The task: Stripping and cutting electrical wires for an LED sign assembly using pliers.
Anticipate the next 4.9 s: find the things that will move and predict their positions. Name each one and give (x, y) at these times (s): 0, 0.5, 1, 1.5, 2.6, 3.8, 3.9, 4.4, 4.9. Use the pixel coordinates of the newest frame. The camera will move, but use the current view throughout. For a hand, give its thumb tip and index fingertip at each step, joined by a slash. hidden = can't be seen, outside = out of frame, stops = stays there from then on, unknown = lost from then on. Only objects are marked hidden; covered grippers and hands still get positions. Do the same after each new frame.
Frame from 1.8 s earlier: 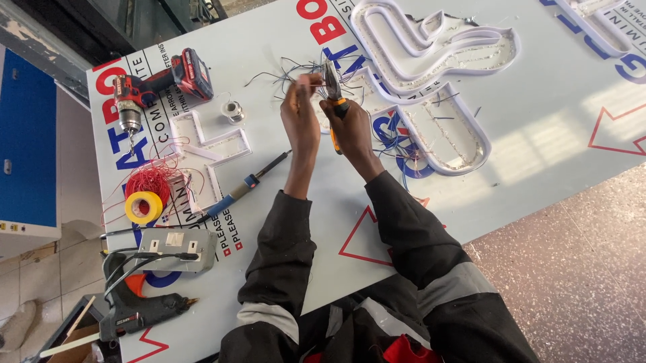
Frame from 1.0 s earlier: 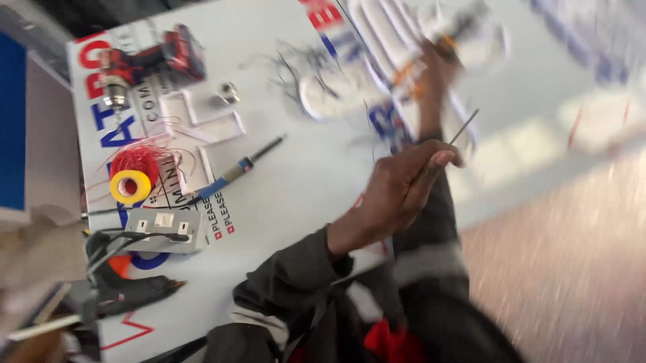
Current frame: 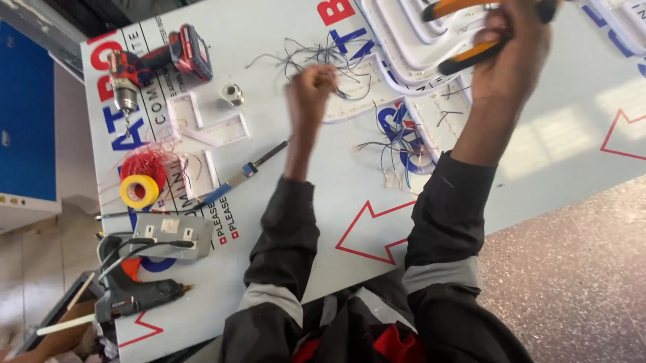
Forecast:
orange and black pliers: (510, 15) (318, 53) (299, 61) (303, 58) (326, 68) (278, 73) (261, 82) (252, 87) (273, 76)
short dark wire: (334, 81) (293, 39) (234, 35) (239, 32) (274, 31) (145, 38) (141, 43) (124, 53) (178, 58)
left hand: (334, 79)/(333, 77) (274, 41)/(268, 40) (271, 41)/(263, 31) (276, 39)/(271, 37) (267, 54)/(287, 59) (165, 72)/(181, 65) (159, 75)/(173, 65) (142, 82)/(152, 69) (185, 74)/(186, 66)
right hand: outside/(518, 7) (309, 73)/(311, 64) (281, 74)/(289, 79) (290, 75)/(296, 76) (322, 85)/(323, 82) (262, 90)/(283, 103) (248, 101)/(268, 109) (243, 107)/(270, 111) (261, 81)/(280, 90)

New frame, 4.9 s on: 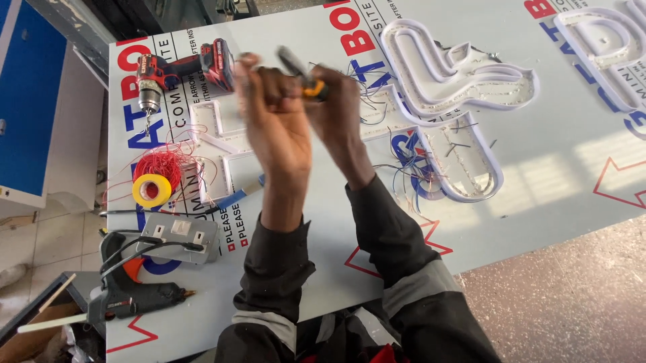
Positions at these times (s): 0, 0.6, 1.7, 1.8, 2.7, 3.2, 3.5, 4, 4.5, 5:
orange and black pliers: (313, 87) (386, 60) (381, 60) (383, 59) (341, 84) (329, 82) (330, 77) (342, 86) (397, 39) (371, 66)
short dark wire: (237, 58) (265, 57) (343, 53) (342, 52) (228, 49) (258, 51) (268, 43) (292, 51) (324, 37) (340, 58)
left hand: (249, 72)/(251, 65) (261, 75)/(277, 76) (329, 61)/(345, 64) (326, 60)/(343, 65) (258, 67)/(251, 57) (275, 63)/(281, 55) (284, 64)/(292, 60) (301, 67)/(310, 63) (322, 58)/(338, 52) (331, 68)/(338, 65)
right hand: (299, 91)/(317, 100) (351, 76)/(376, 85) (357, 60)/(369, 74) (358, 60)/(371, 76) (323, 92)/(352, 106) (314, 92)/(331, 102) (318, 91)/(333, 101) (334, 96)/(344, 94) (378, 48)/(397, 42) (350, 73)/(366, 94)

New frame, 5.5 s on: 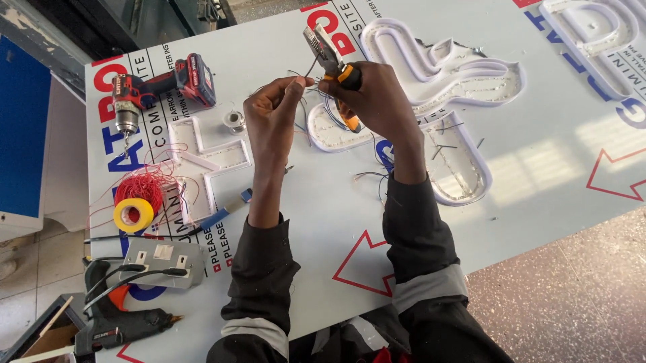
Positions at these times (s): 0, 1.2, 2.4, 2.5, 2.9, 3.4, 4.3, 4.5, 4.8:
orange and black pliers: (341, 74) (341, 78) (405, 78) (416, 97) (435, 105) (356, 121) (342, 132) (343, 132) (354, 131)
short dark wire: (309, 73) (314, 73) hidden hidden (363, 138) (333, 117) (329, 118) (329, 118) (342, 119)
left hand: (299, 82)/(309, 80) (323, 89)/(318, 74) (357, 132)/(380, 103) (318, 100)/(348, 92) (348, 115)/(355, 96) (294, 85)/(310, 77) (299, 89)/(318, 85) (299, 90)/(318, 84) (312, 95)/(330, 78)
right hand: (318, 84)/(334, 96) (318, 95)/(345, 104) (369, 104)/(386, 122) (392, 86)/(405, 105) (428, 94)/(428, 101) (345, 116)/(354, 125) (330, 137)/(336, 132) (332, 136)/(337, 134) (339, 131)/(348, 133)

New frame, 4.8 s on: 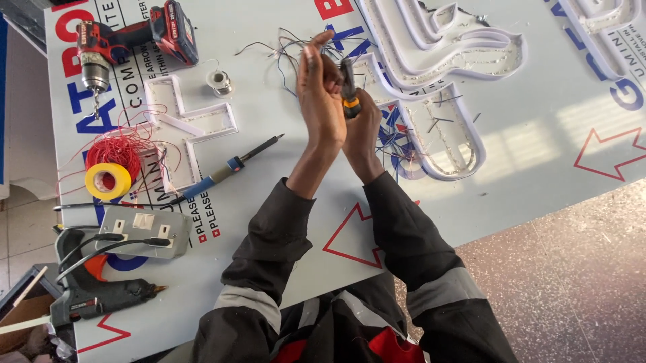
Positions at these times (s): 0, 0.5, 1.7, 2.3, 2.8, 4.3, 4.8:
orange and black pliers: (350, 100) (365, 96) (347, 99) (373, 96) (422, 81) (465, 103) (463, 101)
short dark wire: (339, 85) hidden (338, 87) (353, 97) (369, 109) (349, 151) (349, 151)
left hand: (310, 54)/(330, 36) (346, 71)/(358, 50) (297, 49)/(310, 25) (348, 69)/(364, 52) (323, 57)/(351, 57) (318, 205)/(326, 197) (214, 181)/(210, 169)
right hand: (335, 99)/(343, 102) (350, 87)/(356, 86) (333, 99)/(338, 99) (359, 89)/(367, 98) (410, 69)/(409, 81) (468, 89)/(462, 100) (464, 87)/(459, 95)

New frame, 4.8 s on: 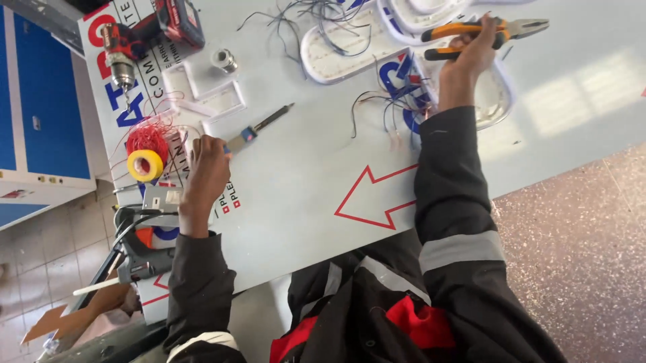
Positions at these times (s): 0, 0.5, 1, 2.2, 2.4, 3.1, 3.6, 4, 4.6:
orange and black pliers: (487, 35) (474, 31) (451, 26) (352, 40) (345, 46) (342, 39) stops
blue soldering iron: (243, 138) outside outside outside stops
thin blue wire: hidden hidden hidden (312, 31) (305, 24) (308, 15) outside outside (290, 4)
left hand: (227, 158)/(222, 147) (202, 3)/outside (214, 17)/outside (299, 22)/(296, 22) (314, 18)/(303, 14) (298, 11)/(288, 19) (298, 11)/(281, 10) (304, 10)/(285, 9) (318, 19)/(300, 14)
right hand: (486, 16)/(481, 28) (467, 16)/(463, 31) (442, 11)/(442, 25) (334, 33)/(335, 41) (325, 40)/(330, 48) stops

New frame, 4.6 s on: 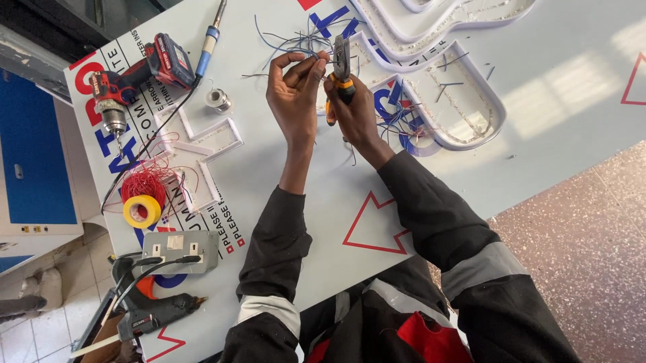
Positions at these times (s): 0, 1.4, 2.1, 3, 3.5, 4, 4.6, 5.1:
orange and black pliers: (342, 83) (409, 21) (346, 87) (351, 84) (350, 86) (338, 93) (443, 32) (442, 60)
thin blue wire: (293, 50) hidden (312, 84) (333, 79) (331, 82) hidden hidden (350, 110)
left hand: (323, 64)/(304, 60) (403, 140)/(396, 153) (289, 71)/(304, 73) (330, 87)/(332, 80) (324, 86)/(328, 86) (340, 91)/(353, 106) (418, 143)/(423, 130) (333, 96)/(333, 106)
right hand: (325, 82)/(330, 89) (378, 33)/(379, 49) (328, 83)/(328, 88) (338, 86)/(340, 79) (334, 86)/(342, 89) (326, 113)/(331, 109) (423, 12)/(427, 38) (422, 42)/(429, 64)

